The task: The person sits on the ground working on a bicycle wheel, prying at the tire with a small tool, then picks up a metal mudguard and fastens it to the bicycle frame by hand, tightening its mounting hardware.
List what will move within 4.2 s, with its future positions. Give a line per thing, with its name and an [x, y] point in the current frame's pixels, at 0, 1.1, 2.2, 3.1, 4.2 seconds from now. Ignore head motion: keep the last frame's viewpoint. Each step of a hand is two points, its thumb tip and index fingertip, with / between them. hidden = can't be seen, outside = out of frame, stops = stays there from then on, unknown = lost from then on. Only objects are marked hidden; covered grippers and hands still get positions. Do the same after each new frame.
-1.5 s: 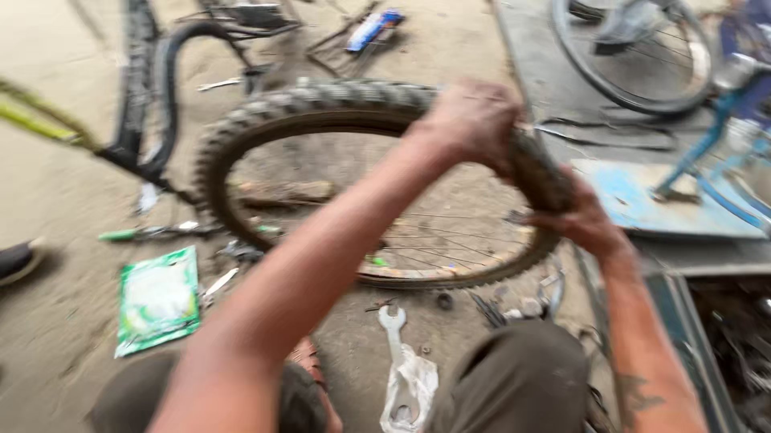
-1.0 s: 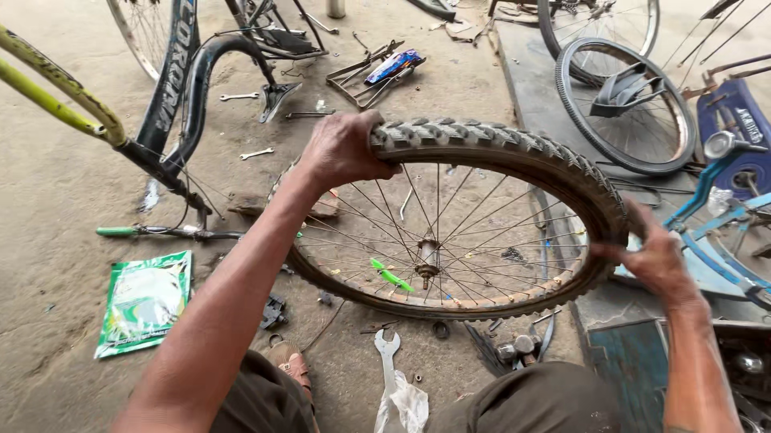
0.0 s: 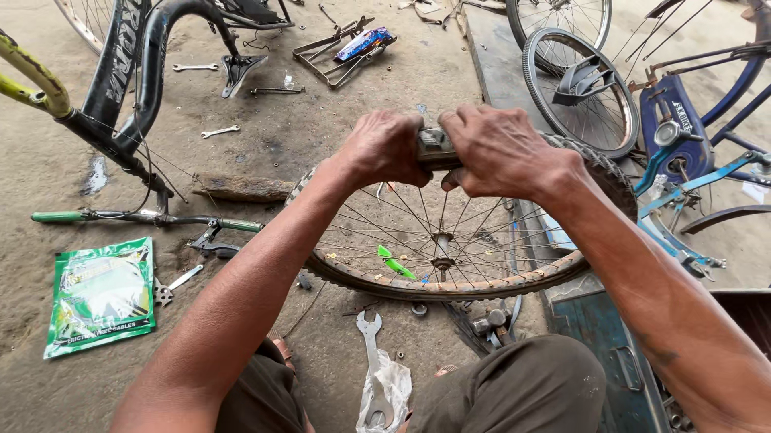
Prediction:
bicycle wheel with knobby tire and green reflector: [455, 219] [459, 239] [527, 277] [566, 287] [539, 255]
left hand: [415, 171]/[407, 141] [416, 215]/[412, 182] [452, 263]/[450, 219] [477, 287]/[479, 233] [486, 205]/[468, 168]
right hand: [458, 181]/[462, 130] [453, 203]/[448, 171] [475, 270]/[475, 219] [522, 276]/[501, 225] [649, 208]/[660, 202]

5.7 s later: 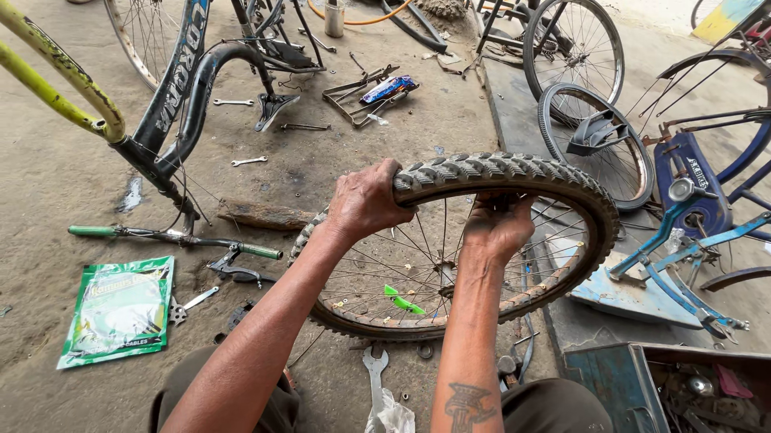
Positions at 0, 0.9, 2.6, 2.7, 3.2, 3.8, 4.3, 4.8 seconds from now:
bicycle wheel with knobby tire and green reflector: [451, 250] [466, 257] [471, 250] [455, 238] [460, 240] [459, 243] [496, 253] [501, 252]
left hand: [409, 208]/[392, 176] [429, 215]/[410, 182] [458, 215]/[439, 181] [474, 209]/[460, 170] [429, 212]/[406, 176] [430, 228]/[417, 163] [451, 241]/[448, 207] [450, 229]/[438, 190]
right hand: [530, 189]/[527, 175] [537, 203]/[534, 192] [655, 208]/[615, 203] [619, 220]/[600, 210] [490, 212]/[506, 161] [481, 217]/[480, 171] [517, 234]/[509, 193] [481, 238]/[473, 190]

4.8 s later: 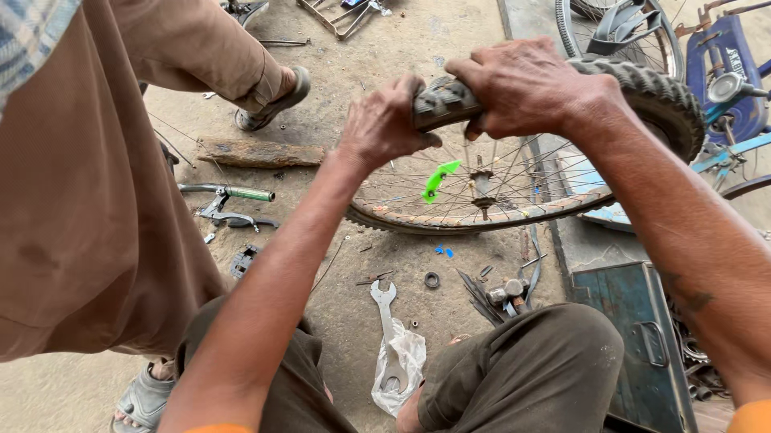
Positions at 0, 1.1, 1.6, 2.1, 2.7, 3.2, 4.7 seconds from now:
bicycle wheel with knobby tire and green reflector: [496, 159] [516, 166] [476, 156] [503, 168] [509, 169] [503, 176] [478, 152]
left hand: [439, 137]/[422, 90] [438, 166]/[434, 124] [460, 110]/[441, 61] [454, 153]/[449, 104] [445, 157]/[418, 115] [447, 165]/[434, 116] [489, 91]/[437, 52]
right hand: [472, 142]/[463, 82] [476, 154]/[475, 113] [527, 97]/[530, 48] [509, 131]/[506, 84] [484, 142]/[483, 90] [453, 154]/[448, 108] [480, 92]/[484, 65]

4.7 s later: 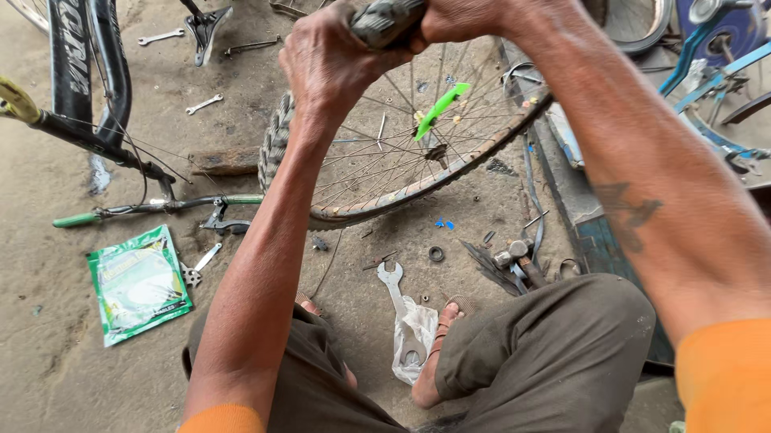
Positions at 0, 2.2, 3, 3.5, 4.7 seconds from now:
bicycle wheel with knobby tire and green reflector: [422, 114] hidden [422, 42] [405, 39] [381, 44]
thin metal tire lever: [381, 130] [387, 175] [335, 94] [312, 91] [293, 145]
right hand: [410, 53]/[410, 25] [383, 172]/[382, 173] [364, 101]/[354, 97] [341, 86]/[328, 85] [308, 149]/[295, 128]

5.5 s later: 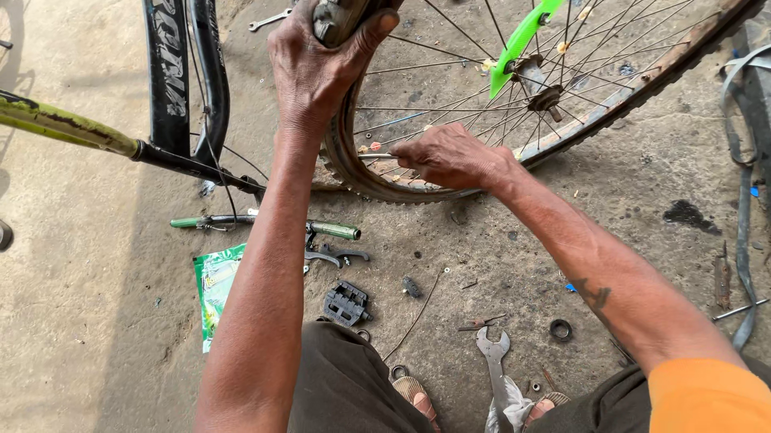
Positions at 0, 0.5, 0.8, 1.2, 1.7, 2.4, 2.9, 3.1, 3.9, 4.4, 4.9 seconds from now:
bicycle wheel with knobby tire and green reflector: [528, 70] [523, 70] [536, 82] [596, 72] [641, 111] [571, 112] [564, 111] [563, 114] [549, 114] [570, 130] [568, 143]
thin metal tire lever: [385, 156] [365, 190] [346, 204] [367, 192] [404, 171] [358, 188] [387, 170] [387, 172] [374, 214] [330, 228] [347, 237]
left hand: [391, 33]/outside [382, 41]/[341, 20] [389, 62]/[339, 29] [476, 83]/[383, 54] [543, 9]/[434, 28] [424, 46]/[371, 43] [413, 51]/[362, 42] [412, 59]/[366, 45] [398, 85]/[353, 69] [414, 78]/[370, 89] [378, 157]/[355, 149]
right hand: [404, 160]/[413, 163] [366, 202]/[358, 203] [330, 212]/[326, 209] [370, 217]/[363, 204] [380, 180]/[371, 146] [356, 219]/[344, 225] [415, 186]/[396, 161] [413, 182]/[392, 168] [374, 231]/[362, 225] [289, 228]/[291, 234] [314, 252]/[311, 255]

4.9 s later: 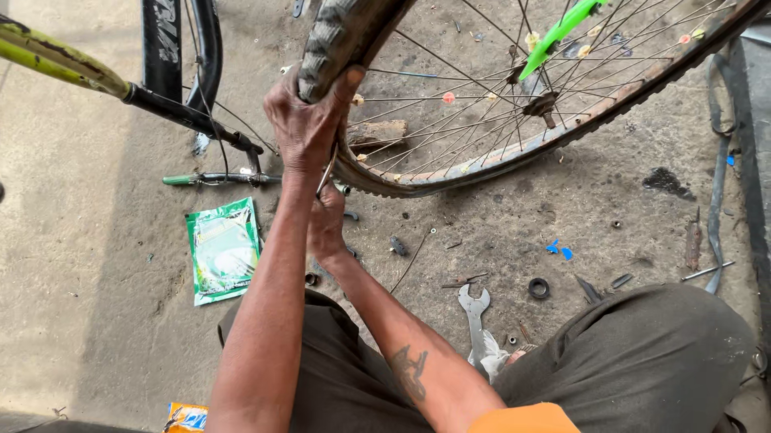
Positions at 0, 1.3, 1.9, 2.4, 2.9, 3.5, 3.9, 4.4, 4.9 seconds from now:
bicycle wheel with knobby tire and green reflector: [530, 75] [538, 62] [531, 58] [523, 52] [516, 48] [515, 43] [517, 48] [540, 45] [541, 42]
thin metal tire lever: [326, 174] hidden [400, 168] [384, 124] [378, 131] [356, 146] [341, 157] [363, 151] [398, 132]
left hand: [352, 81]/[333, 82] [395, 42]/[362, 37] [381, 37]/[353, 31] [373, 32]/[346, 16] [369, 34]/[345, 25] [388, 30]/[358, 33] [367, 46]/[333, 39] [389, 30]/[365, 27] [396, 24]/[367, 18]
right hand: [293, 185]/[292, 190] [382, 148]/[376, 150] [416, 175]/[414, 178] [422, 131]/[402, 123] [414, 134]/[382, 126] [315, 168]/[310, 165] [330, 169]/[326, 171] [352, 160]/[344, 165] [420, 144]/[408, 130]

